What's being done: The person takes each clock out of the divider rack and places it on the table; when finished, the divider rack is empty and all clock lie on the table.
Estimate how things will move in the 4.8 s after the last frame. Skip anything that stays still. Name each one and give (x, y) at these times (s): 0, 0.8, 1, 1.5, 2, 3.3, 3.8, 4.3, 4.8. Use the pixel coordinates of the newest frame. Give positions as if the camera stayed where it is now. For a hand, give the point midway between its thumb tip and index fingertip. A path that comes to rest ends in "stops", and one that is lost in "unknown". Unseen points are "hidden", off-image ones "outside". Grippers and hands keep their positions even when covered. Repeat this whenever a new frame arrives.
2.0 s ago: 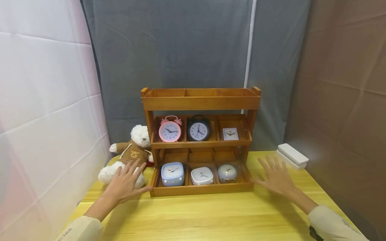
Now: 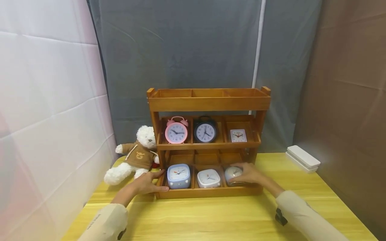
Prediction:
round gray alarm clock: (234, 175) (243, 167) (250, 168) (265, 166) (269, 165) (268, 169) (266, 161) stops
right hand: (221, 173) (230, 165) (237, 166) (251, 164) (256, 163) (258, 167) (255, 159) (255, 158) (247, 166)

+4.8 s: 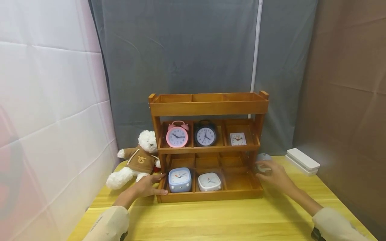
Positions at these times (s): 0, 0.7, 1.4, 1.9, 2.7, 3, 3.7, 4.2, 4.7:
white rounded-square alarm clock: (209, 182) (209, 182) (210, 181) (209, 181) (225, 174) (239, 173) (273, 171) (283, 175) (285, 172)
right hand: (247, 169) (208, 172) (199, 179) (200, 176) (215, 167) (230, 166) (263, 165) (273, 170) (276, 166)

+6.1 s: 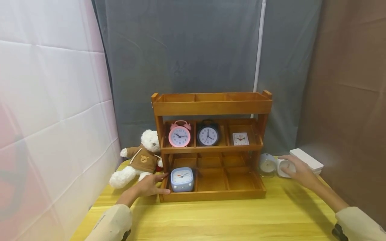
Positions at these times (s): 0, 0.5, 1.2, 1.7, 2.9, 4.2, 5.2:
light blue alarm clock: (182, 179) (182, 179) (182, 179) (182, 179) (183, 180) (189, 177) (235, 169)
right hand: (271, 163) (248, 168) (214, 167) (193, 167) (175, 173) (180, 172) (226, 165)

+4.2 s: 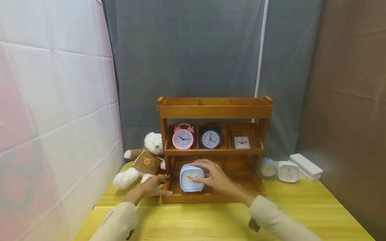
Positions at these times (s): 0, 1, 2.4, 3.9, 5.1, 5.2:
light blue alarm clock: (192, 178) (237, 171) (275, 179) (274, 184) stops
right hand: (183, 173) (228, 167) (266, 174) (267, 168) (232, 137) (231, 138)

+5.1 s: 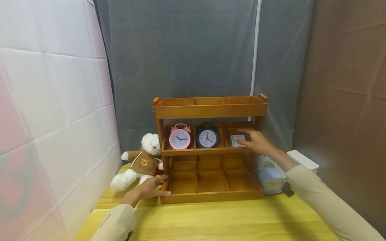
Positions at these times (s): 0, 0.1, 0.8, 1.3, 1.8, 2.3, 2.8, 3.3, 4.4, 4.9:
small square lilac clock: (238, 141) (238, 141) (238, 141) (240, 138) (250, 140) (266, 145) (284, 153) (295, 166) (293, 182) (292, 183)
right hand: (229, 135) (228, 136) (230, 137) (231, 135) (242, 136) (258, 142) (275, 151) (284, 164) (284, 179) (280, 174)

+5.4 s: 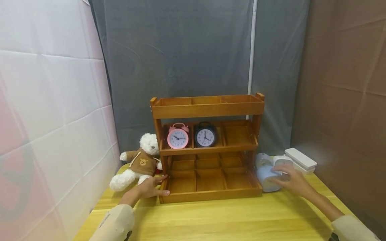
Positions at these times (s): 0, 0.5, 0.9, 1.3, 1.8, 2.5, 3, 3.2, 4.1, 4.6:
right hand: (263, 175) (259, 174) (259, 172) (255, 164) (241, 150) (216, 136) (199, 130) (196, 131) (197, 133) (199, 131)

